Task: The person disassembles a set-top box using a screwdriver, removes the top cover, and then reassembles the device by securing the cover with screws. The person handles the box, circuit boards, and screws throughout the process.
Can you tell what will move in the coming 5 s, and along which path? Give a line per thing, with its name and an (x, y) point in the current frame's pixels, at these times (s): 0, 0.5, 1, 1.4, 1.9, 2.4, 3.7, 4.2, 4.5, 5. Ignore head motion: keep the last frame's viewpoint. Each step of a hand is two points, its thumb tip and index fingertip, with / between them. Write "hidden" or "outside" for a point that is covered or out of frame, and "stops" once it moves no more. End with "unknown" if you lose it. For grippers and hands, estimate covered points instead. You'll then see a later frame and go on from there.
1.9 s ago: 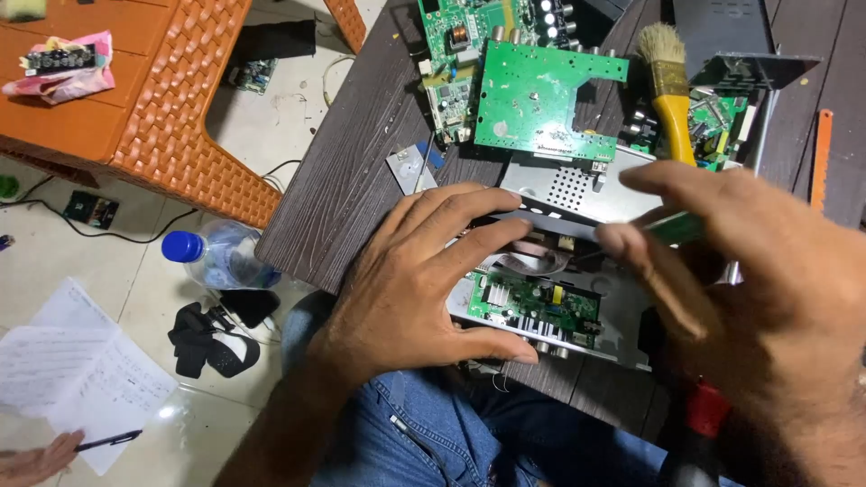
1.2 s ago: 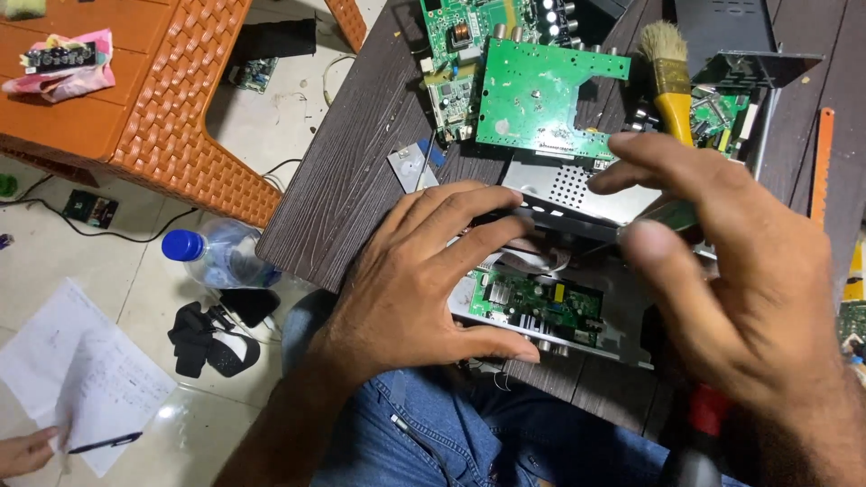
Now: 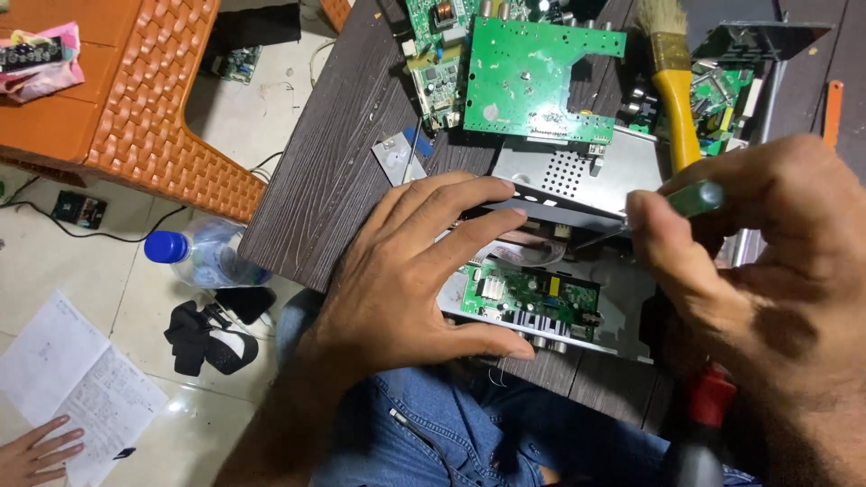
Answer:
green-handled screwdriver: (643, 221) (640, 215) (626, 229) (620, 228) (634, 221) (642, 220) (742, 282) (695, 285) (711, 288) (810, 342)
open set-top box chassis with circuit board: (552, 280) (550, 276) (552, 284) (552, 285) (552, 285) (555, 283) (542, 295) stops
right hand: (637, 212)/(688, 197) (649, 204)/(643, 158) (636, 216)/(624, 161) (650, 213)/(624, 162) (632, 222)/(616, 184) (613, 221)/(679, 203) (819, 266)/(800, 199) (722, 263)/(709, 235) (747, 268)/(722, 241) outside/(859, 286)

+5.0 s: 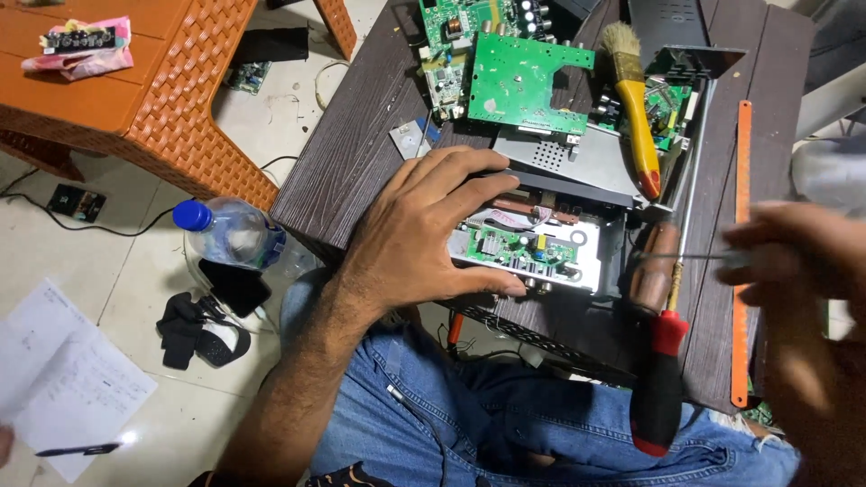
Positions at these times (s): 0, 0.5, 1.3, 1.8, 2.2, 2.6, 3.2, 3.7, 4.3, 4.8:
green-handled screwdriver: (731, 257) (717, 253) (774, 236) (695, 208) (715, 205) (735, 202) (709, 186) (691, 176) (692, 192) (687, 191)
open set-top box chassis with circuit board: (536, 237) (539, 239) (540, 237) (526, 233) (554, 183) (636, 87) (623, 67) (626, 75) (622, 86) (619, 87)
left hand: (522, 295)/(516, 182) (523, 295)/(516, 181) (520, 299)/(518, 185) (497, 303)/(494, 188) (524, 253)/(525, 121) (616, 154)/outside outside outside outside outside
right hand: (786, 250)/(759, 213) (745, 227)/(738, 208) (862, 201)/(828, 186) (638, 205)/(621, 179) (677, 129)/(631, 126) (782, 20)/(735, 28) outside/(722, 3) (752, 10)/(710, 25) (743, 36)/(699, 38) (729, 38)/(702, 41)

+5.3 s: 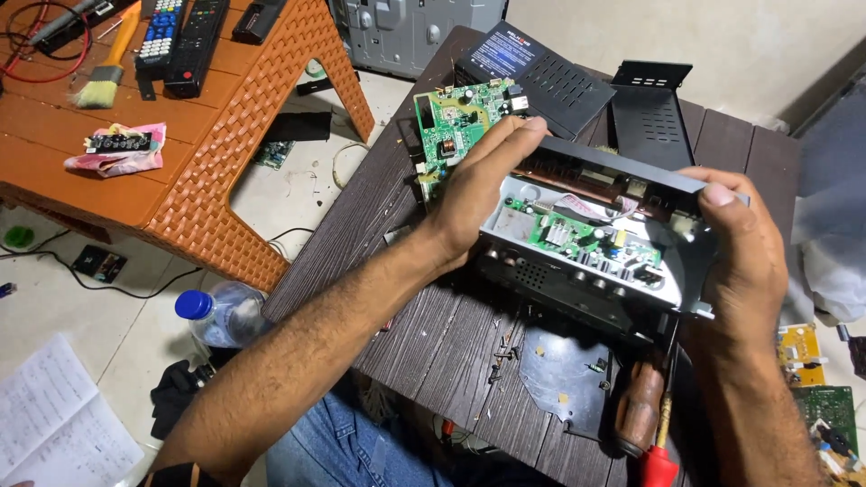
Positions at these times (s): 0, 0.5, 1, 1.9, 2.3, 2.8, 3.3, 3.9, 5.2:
left hand: (530, 127)/(555, 122) (538, 133)/(535, 155) (539, 133)/(526, 149) (541, 129)/(537, 153) (543, 135)/(540, 160) (541, 133)/(550, 158) (543, 139)/(548, 164) (547, 143)/(568, 157) (554, 148)/(549, 170)
right hand: (709, 193)/(683, 181) (716, 186)/(695, 184) (721, 188)/(695, 189) (727, 188)/(698, 188) (729, 187)/(700, 185) (729, 192)/(694, 187) (732, 192)/(697, 187) (730, 194)/(695, 191) (715, 194)/(690, 196)

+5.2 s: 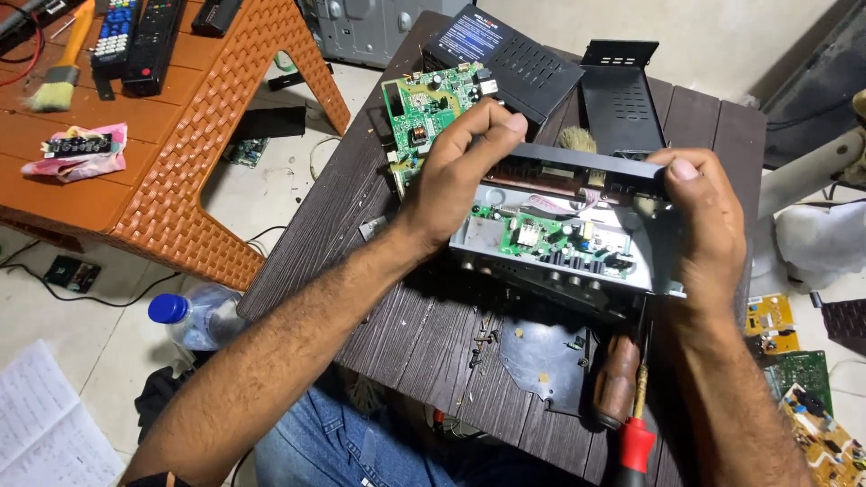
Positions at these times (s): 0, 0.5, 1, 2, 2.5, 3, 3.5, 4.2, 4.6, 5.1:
left hand: (518, 129)/(515, 151) (518, 128)/(519, 156) (515, 125)/(522, 151) (508, 124)/(513, 149) (508, 118)/(487, 141) (495, 111)/(483, 145) (496, 112)/(490, 134) (495, 108)/(488, 136) (494, 112)/(515, 135) (494, 111)/(513, 136)
right hand: (675, 167)/(653, 171) (664, 186)/(629, 182) (664, 180)/(630, 179) (660, 181)/(646, 175) (658, 175)/(644, 174) (673, 172)/(658, 178) (687, 166)/(673, 174) (683, 171)/(671, 174) (678, 174)/(644, 169) (683, 174)/(647, 174)

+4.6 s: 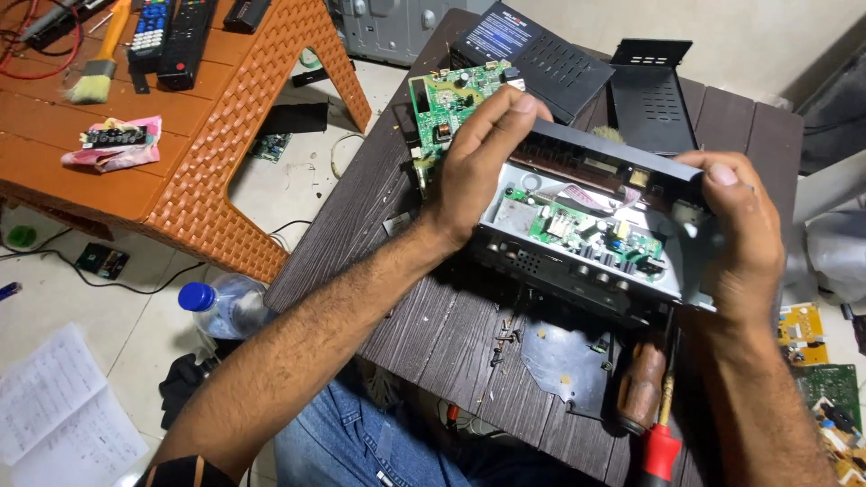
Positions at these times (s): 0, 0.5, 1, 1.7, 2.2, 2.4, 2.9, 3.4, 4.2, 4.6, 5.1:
green-handled screwdriver: hidden (667, 318) (668, 319) (665, 319) (665, 317) (665, 318) (666, 319) (668, 326) (678, 357) (683, 375) hidden
open set-top box chassis with circuit board: (598, 212) (602, 215) (609, 214) (607, 214) (611, 213) (613, 214) (614, 213) (613, 215) (546, 141) (483, 269) (499, 306)
left hand: (527, 108)/(545, 132) (526, 107)/(543, 132) (532, 105)/(521, 142) (528, 104)/(524, 140) (525, 104)/(547, 131) (523, 107)/(550, 134) (522, 109)/(554, 133) (520, 110)/(567, 134) (379, 64)/(438, 78) (348, 212)/(389, 216) (392, 253)/(428, 256)
right hand: (715, 174)/(678, 168) (721, 174)/(680, 174) (731, 172)/(692, 168) (729, 171)/(688, 167) (730, 171)/(689, 171) (727, 169)/(686, 169) (727, 169)/(684, 171) (727, 172)/(678, 174) (726, 215)/(723, 214) (614, 375)/(631, 264) (567, 425)/(569, 414)

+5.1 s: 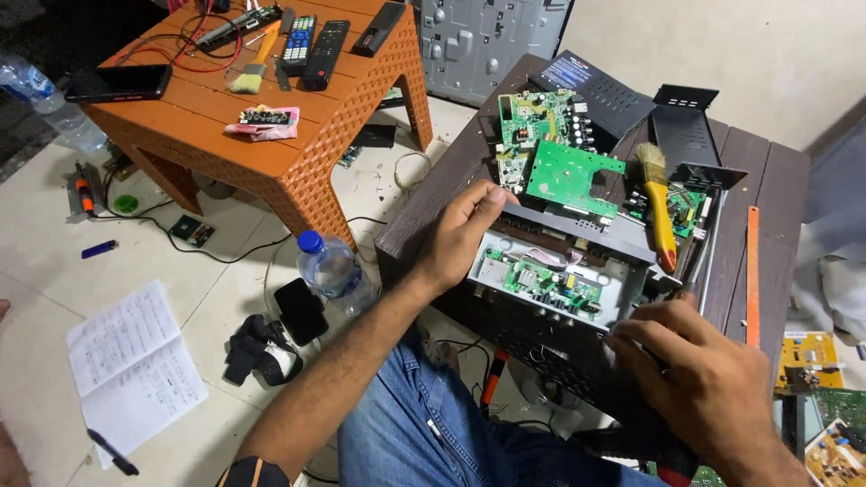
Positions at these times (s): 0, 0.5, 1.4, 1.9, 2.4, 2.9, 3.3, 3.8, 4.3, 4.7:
green-handled screwdriver: hidden hidden hidden hidden hidden hidden hidden (778, 312) (738, 334) (707, 332)
open set-top box chassis with circuit board: (558, 266) (579, 282) (553, 284) stops
black vented metal top cover: (686, 137) (686, 137) (686, 137) (686, 137) (712, 89) (707, 179) (682, 252) (603, 252) (573, 284) (560, 284)
left hand: (499, 193)/(517, 207) (500, 187)/(518, 204) (496, 303)/(514, 210) (506, 296)/(515, 198) (503, 280)/(512, 189) (525, 246)/(501, 122) (539, 255)/(555, 131) (518, 262)/(528, 142) (500, 292)/(522, 182) (496, 300)/(521, 201)
right hand: (616, 341)/(618, 333) (633, 361)/(640, 362) (607, 348)/(612, 336) (709, 213)/(730, 167) (741, 159)/(756, 146) (831, 254)/(802, 251) (774, 276)/(779, 311) (721, 305)/(737, 218) (655, 356)/(694, 253) (631, 356)/(669, 264)

